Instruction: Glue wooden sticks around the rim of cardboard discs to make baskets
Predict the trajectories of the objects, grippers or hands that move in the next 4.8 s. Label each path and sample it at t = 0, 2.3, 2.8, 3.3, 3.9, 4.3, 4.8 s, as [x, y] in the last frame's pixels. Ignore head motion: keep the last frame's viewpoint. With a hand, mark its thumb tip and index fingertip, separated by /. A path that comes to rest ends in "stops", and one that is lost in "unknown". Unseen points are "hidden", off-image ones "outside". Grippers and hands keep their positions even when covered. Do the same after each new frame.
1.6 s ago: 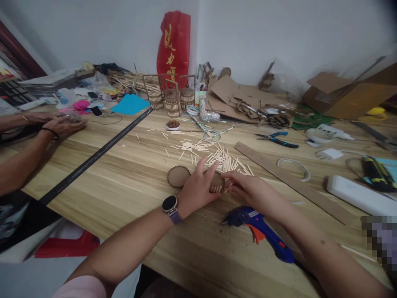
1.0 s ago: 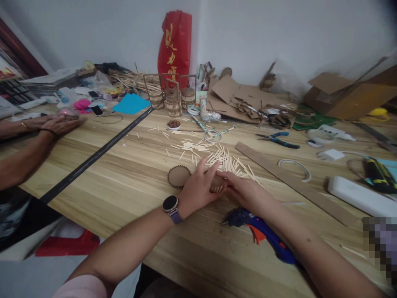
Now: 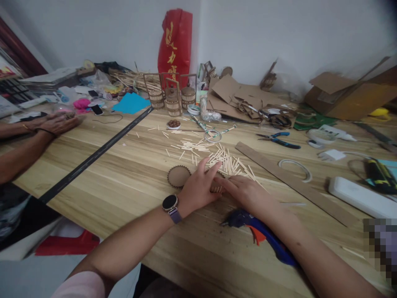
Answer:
blue hot glue gun: [257, 224] [285, 210] [265, 208] [262, 207] stops
right hand: [228, 190]/[213, 183] [274, 221]/[268, 218] [252, 212]/[245, 208] [248, 211]/[242, 207] stops

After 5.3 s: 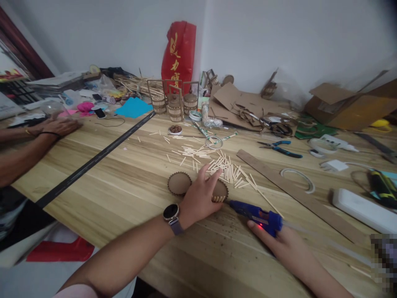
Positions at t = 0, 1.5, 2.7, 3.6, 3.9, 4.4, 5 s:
blue hot glue gun: [261, 219] [258, 240] stops
short wooden stick: hidden hidden [235, 197] [226, 198] stops

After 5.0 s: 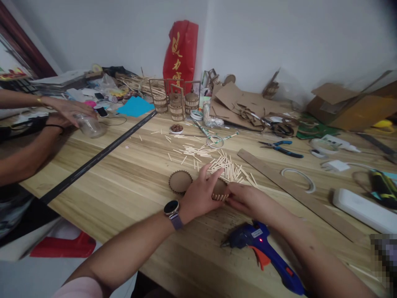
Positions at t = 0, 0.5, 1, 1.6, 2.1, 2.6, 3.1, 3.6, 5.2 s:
blue hot glue gun: [257, 238] [257, 238] [254, 233] [282, 211] [267, 214] [264, 214] [262, 214] [262, 215] [253, 236]
right hand: [228, 199]/[228, 202] [259, 236]/[275, 250] [273, 253]/[268, 249] [273, 220]/[271, 229] [254, 222]/[247, 217] [251, 223]/[243, 216] [250, 222]/[242, 215] [251, 222]/[243, 216] [254, 204]/[254, 211]

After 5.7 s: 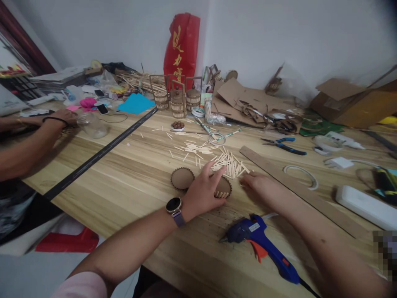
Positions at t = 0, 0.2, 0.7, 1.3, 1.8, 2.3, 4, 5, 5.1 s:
blue hot glue gun: [255, 232] [255, 232] [255, 232] [255, 232] [255, 232] [255, 232] hidden [273, 216] [272, 216]
short wooden stick: [241, 180] [243, 182] [230, 196] [228, 195] [229, 195] [229, 195] hidden hidden hidden
right hand: [246, 185]/[244, 191] [250, 184]/[247, 189] [232, 195]/[235, 199] stops

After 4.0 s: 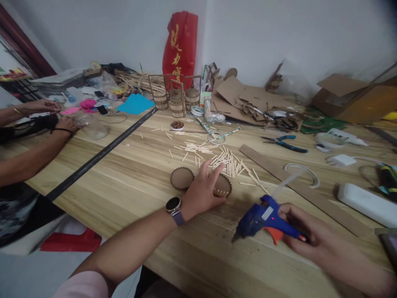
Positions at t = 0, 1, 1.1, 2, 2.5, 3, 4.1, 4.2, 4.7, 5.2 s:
blue hot glue gun: hidden [273, 214] [272, 214] [266, 213] [265, 213] [265, 213] [250, 226] stops

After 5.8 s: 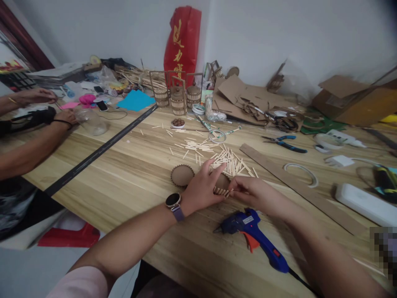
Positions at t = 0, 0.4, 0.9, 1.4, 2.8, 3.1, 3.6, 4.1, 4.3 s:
blue hot glue gun: [249, 224] [249, 224] [249, 224] [249, 224] [274, 207] [288, 201] [272, 204] [267, 206] [266, 206]
right hand: [232, 191]/[232, 195] [229, 192]/[232, 197] [230, 192]/[233, 198] [230, 192]/[233, 197] [281, 224]/[274, 211] [269, 208]/[270, 211] [257, 210]/[253, 210] [254, 213]/[251, 215] [254, 213]/[251, 216]

